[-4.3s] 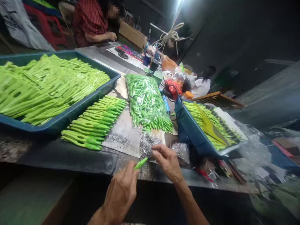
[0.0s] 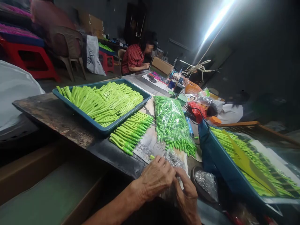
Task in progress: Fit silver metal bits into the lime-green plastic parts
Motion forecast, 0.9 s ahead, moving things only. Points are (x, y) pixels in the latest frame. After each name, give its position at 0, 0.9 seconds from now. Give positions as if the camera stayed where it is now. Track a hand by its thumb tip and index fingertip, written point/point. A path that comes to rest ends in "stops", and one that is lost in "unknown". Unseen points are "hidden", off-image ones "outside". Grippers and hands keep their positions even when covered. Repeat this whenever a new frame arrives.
lime-green plastic clip with darker green tip: (153, 157) (152, 134)
left hand: (169, 172)/(169, 171) (148, 164)/(157, 155)
right hand: (174, 176)/(172, 171) (160, 138)/(158, 141)

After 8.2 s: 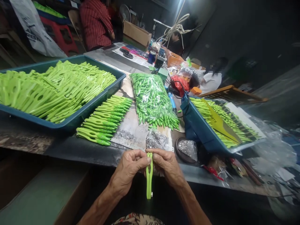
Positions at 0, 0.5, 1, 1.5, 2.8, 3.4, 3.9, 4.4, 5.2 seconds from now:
lime-green plastic clip body: (149, 176) (156, 174) (162, 162) (157, 156) (169, 156) (163, 156) (159, 156) (155, 155) (143, 150)
left hand: (152, 159)/(148, 163) (162, 162)/(157, 167) (167, 164)/(162, 169) (160, 160)/(156, 163) (161, 158)/(165, 157) (164, 160)/(165, 159) (149, 162)/(157, 162) (150, 157)/(154, 159) (140, 152)/(144, 151)
right hand: (152, 155)/(146, 153) (160, 154)/(157, 154) (165, 147)/(161, 145) (163, 142)/(160, 140) (168, 157)/(167, 154) (167, 159)/(166, 156) (160, 157)/(157, 158) (158, 152)/(156, 154) (153, 125)/(156, 125)

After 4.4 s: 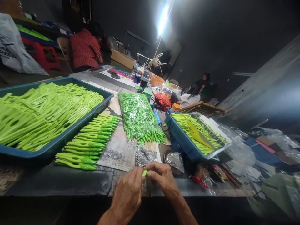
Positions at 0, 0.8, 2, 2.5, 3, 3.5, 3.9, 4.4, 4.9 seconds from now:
lime-green plastic clip body: (145, 173) (133, 170) (141, 168) (145, 169) (145, 172) (146, 173) (148, 177) (145, 191) (143, 200)
darker green plastic tip: hidden hidden (151, 156) (152, 163) (152, 167) (153, 169) (153, 172) (151, 189) (148, 197)
left hand: (140, 176)/(144, 177) (129, 173)/(133, 170) (140, 170)/(142, 171) (143, 172)/(145, 174) (145, 173)/(145, 177) (146, 173)/(145, 179) (149, 176)/(148, 184) (143, 194)/(146, 195) (141, 203)/(144, 200)
right hand: (148, 169)/(146, 172) (142, 141)/(145, 141) (155, 150)/(153, 155) (157, 157)/(154, 161) (157, 163)/(153, 163) (158, 166)/(154, 165) (157, 169)/(154, 170) (150, 192)/(148, 186) (149, 200)/(145, 201)

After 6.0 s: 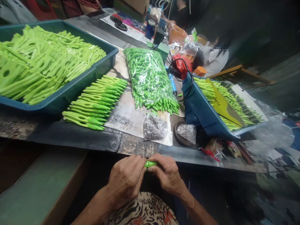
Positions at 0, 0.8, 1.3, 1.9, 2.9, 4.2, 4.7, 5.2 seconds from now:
lime-green plastic clip body: (146, 165) (140, 152) (136, 152) (142, 141) (140, 139) (141, 140) (142, 137) (143, 137)
darker green plastic tip: (151, 164) (146, 150) (145, 147) (147, 137) (146, 132) (146, 136) (147, 133) (147, 132)
left hand: (144, 168)/(148, 164) (140, 155)/(144, 151) (141, 151)/(141, 153) (147, 142)/(144, 144) (147, 137)/(145, 139) (145, 141)/(143, 143) (147, 137)/(144, 139) (146, 137)/(145, 139)
right hand: (150, 165)/(147, 166) (163, 129)/(159, 131) (159, 128)/(156, 130) (162, 124)/(159, 126) (148, 134)/(151, 132) (156, 125)/(153, 126) (159, 123)/(157, 126) (158, 127)/(157, 128)

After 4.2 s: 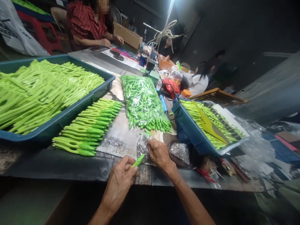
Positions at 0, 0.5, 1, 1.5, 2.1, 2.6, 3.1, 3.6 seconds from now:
lime-green plastic clip body: (135, 164) (136, 161) (138, 160) (134, 162) (138, 163) (131, 168) hidden hidden
darker green plastic tip: (140, 159) (141, 156) (142, 154) (140, 155) (143, 157) (134, 166) hidden hidden
left hand: (139, 165)/(137, 167) (141, 161)/(138, 163) (140, 161)/(139, 163) (136, 162)/(138, 163) (136, 166)/(140, 164) (133, 169)/(133, 162) (115, 168)/(129, 152) (83, 179)/(91, 167)
right hand: (151, 146)/(147, 147) (154, 144)/(152, 146) (152, 149)/(151, 149) (142, 160)/(143, 158) (142, 160)/(145, 154) (138, 165)/(132, 163) (132, 153)/(124, 155) (99, 144)/(98, 149)

